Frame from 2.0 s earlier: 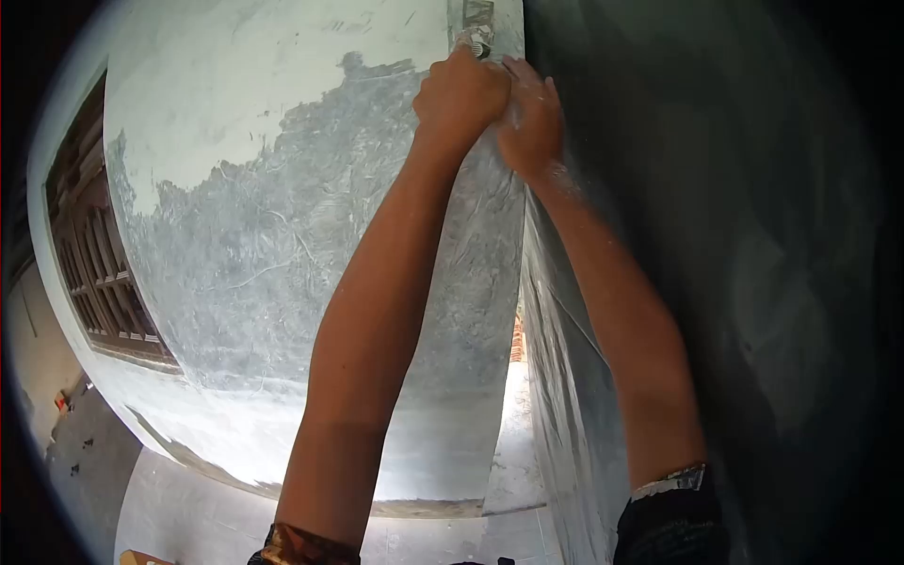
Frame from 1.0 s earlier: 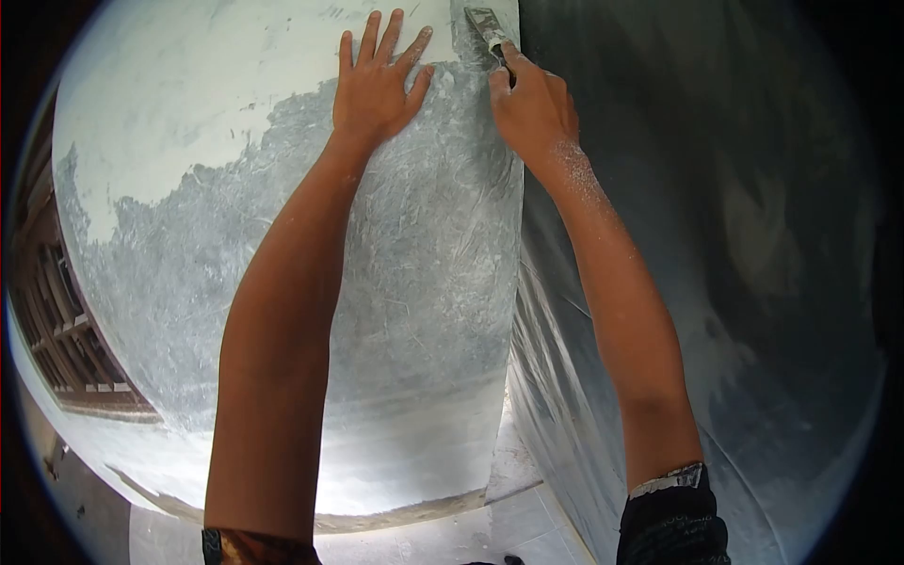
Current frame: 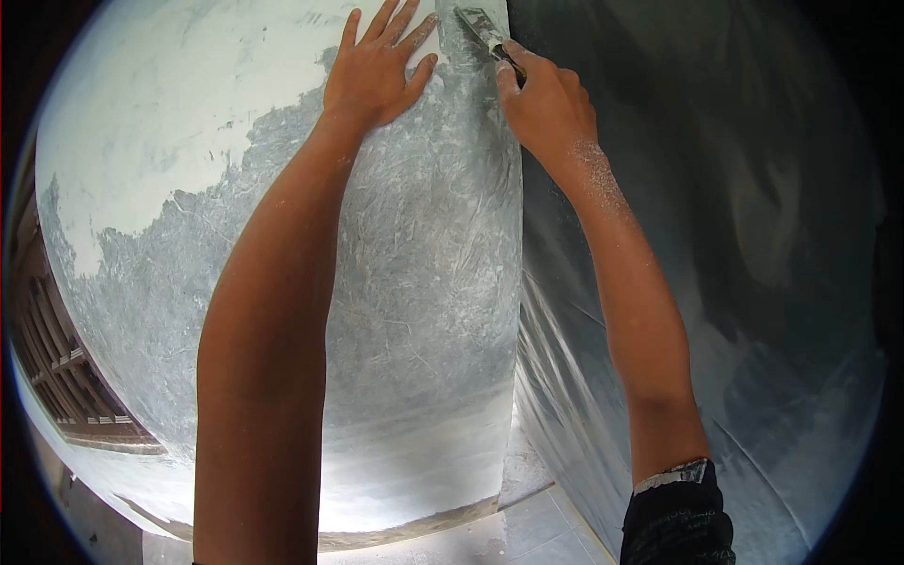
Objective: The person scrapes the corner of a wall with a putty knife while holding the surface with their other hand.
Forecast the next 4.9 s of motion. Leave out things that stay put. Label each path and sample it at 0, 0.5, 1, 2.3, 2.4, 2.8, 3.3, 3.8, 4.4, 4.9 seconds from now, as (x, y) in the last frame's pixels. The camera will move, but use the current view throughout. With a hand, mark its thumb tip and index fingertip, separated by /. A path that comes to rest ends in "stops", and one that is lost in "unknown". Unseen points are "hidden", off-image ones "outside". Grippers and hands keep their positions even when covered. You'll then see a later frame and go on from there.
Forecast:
putty knife with black handle: (493, 41) (496, 31) (498, 29) (505, 43) (506, 44) (507, 46) (507, 28) (513, 35) (521, 52) (516, 39)

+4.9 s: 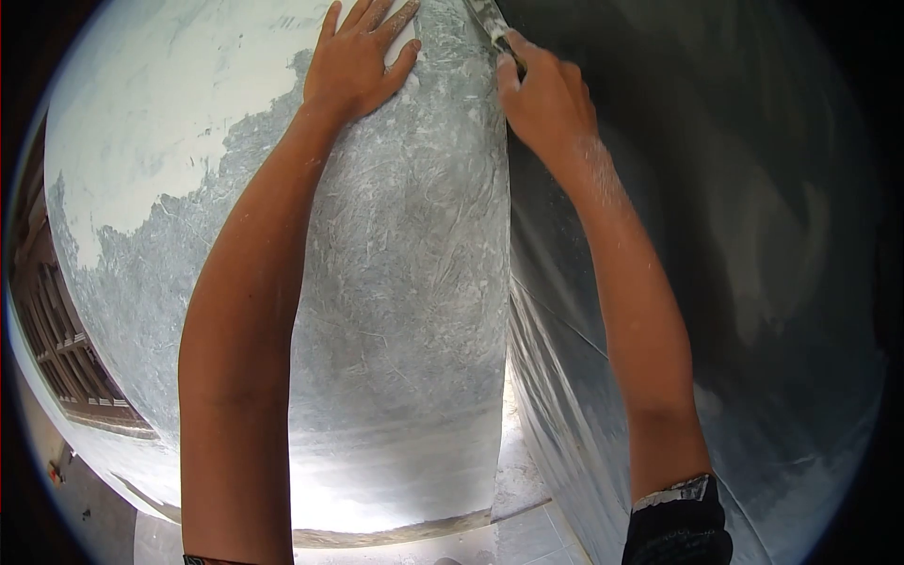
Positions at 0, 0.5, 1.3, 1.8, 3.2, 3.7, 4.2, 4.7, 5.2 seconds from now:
putty knife with black handle: (496, 28) (502, 23) (486, 14) (478, 22) (465, 14) (460, 9) (461, 11) (462, 18) (462, 11)
right hand: (509, 66)/(514, 46) (512, 52)/(517, 29) (495, 41)/(502, 17) (490, 52)/(497, 33) (471, 42)/(479, 32) (470, 32)/(479, 18) (472, 37)/(481, 20) (467, 48)/(476, 32) (469, 45)/(477, 30)

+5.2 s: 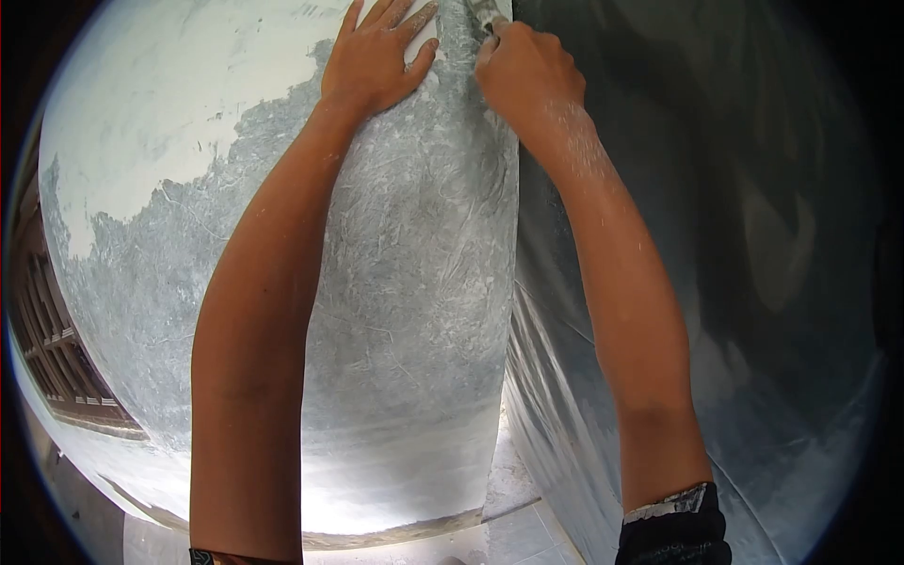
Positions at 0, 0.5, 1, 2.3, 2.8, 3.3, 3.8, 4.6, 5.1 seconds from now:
right hand: (494, 49)/(499, 35) (498, 37)/(503, 20) (517, 40)/(521, 48) (515, 65)/(515, 54) (498, 38)/(504, 23) (502, 22)/(505, 19) (492, 57)/(495, 45) (496, 53)/(505, 36) (512, 60)/(514, 48)

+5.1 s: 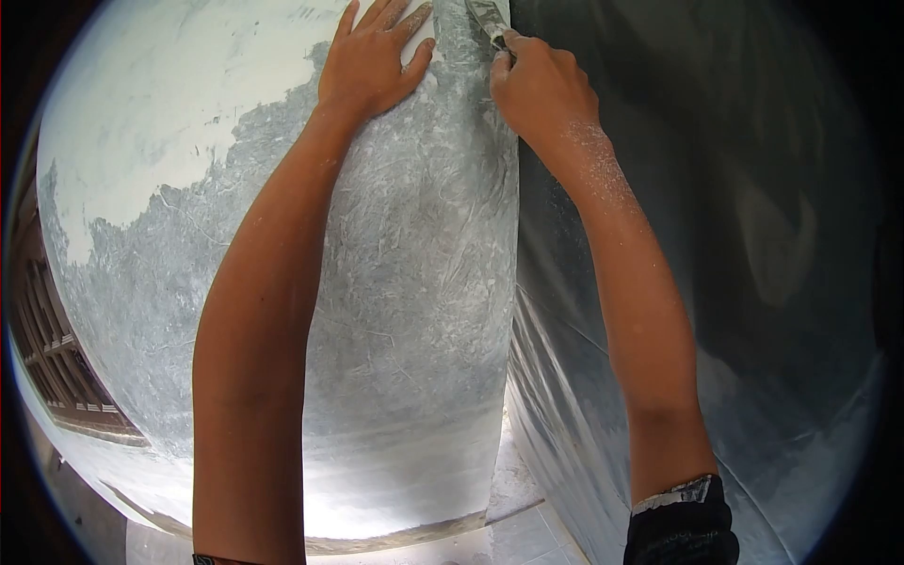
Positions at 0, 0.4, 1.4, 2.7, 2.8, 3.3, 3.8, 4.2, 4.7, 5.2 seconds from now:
putty knife with black handle: (496, 28) (499, 25) (510, 15) (516, 22) (514, 12) (514, 11) (510, 16) (513, 20) (505, 22) (502, 10)
right hand: (511, 60)/(512, 49) (511, 49)/(517, 30) (520, 36)/(526, 15) (525, 48)/(533, 28) (524, 37)/(529, 17) (528, 25)/(536, 16) (521, 37)/(527, 16) (521, 47)/(525, 28) (515, 47)/(517, 28) (508, 36)/(512, 18)

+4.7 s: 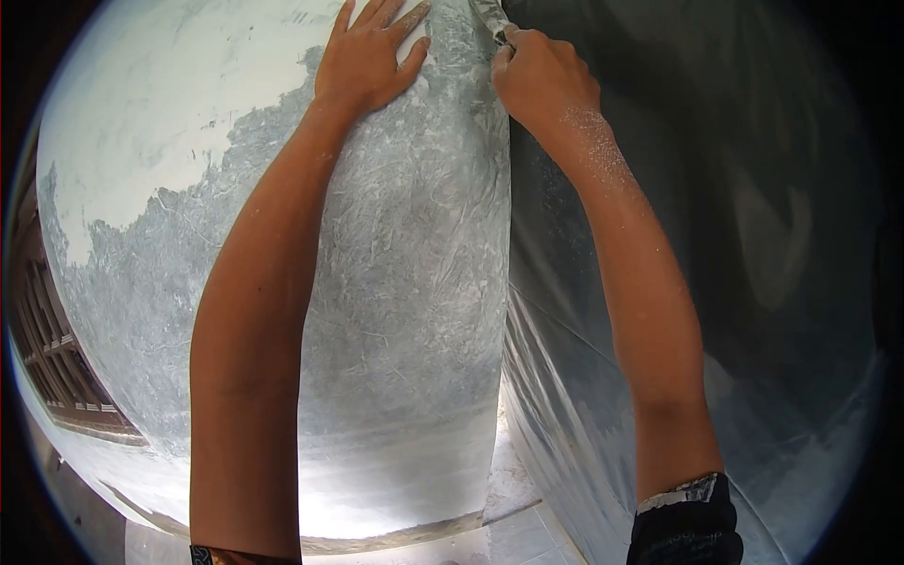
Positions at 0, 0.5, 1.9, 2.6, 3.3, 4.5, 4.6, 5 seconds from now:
putty knife with black handle: (496, 24) (492, 12) (481, 13) (474, 4) (467, 9) (477, 6) (479, 5) (494, 4)
right hand: (505, 50)/(508, 30) (498, 38)/(503, 20) (490, 34)/(499, 17) (484, 31)/(495, 13) (466, 27)/(479, 8) (483, 26)/(495, 8) (486, 21)/(499, 19) (499, 16)/(512, 15)

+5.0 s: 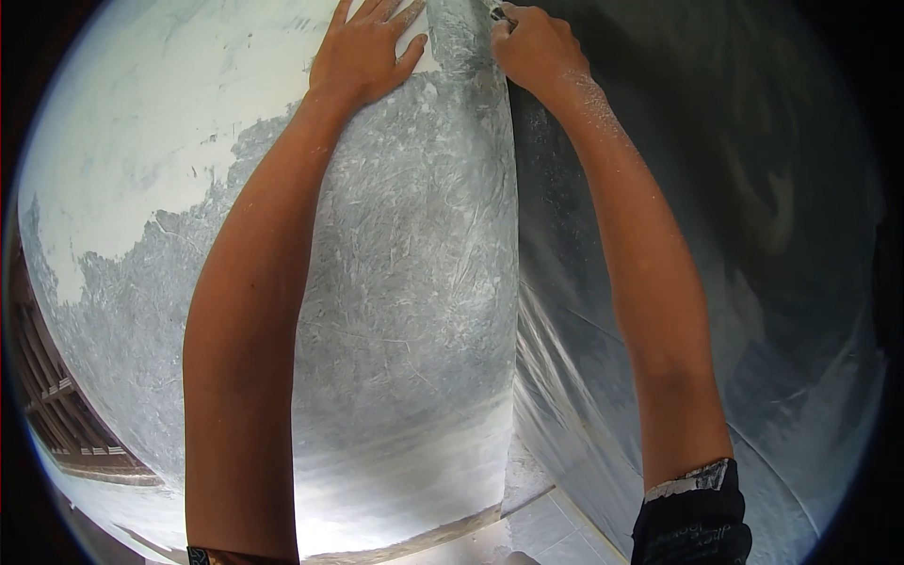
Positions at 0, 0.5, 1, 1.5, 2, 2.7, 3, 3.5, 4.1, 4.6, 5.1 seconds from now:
putty knife with black handle: (499, 11) (501, 21) (495, 52) (473, 21) (464, 9) (447, 23) (451, 25) (457, 31) (456, 17) (457, 55) (470, 125)
right hand: (506, 24)/(514, 21) (510, 40)/(516, 17) (510, 80)/(509, 59) (486, 55)/(488, 38) (474, 31)/(479, 13) (458, 52)/(461, 31) (460, 52)/(465, 29) (467, 65)/(470, 43) (468, 41)/(475, 37) (463, 90)/(469, 57) (473, 176)/(479, 134)

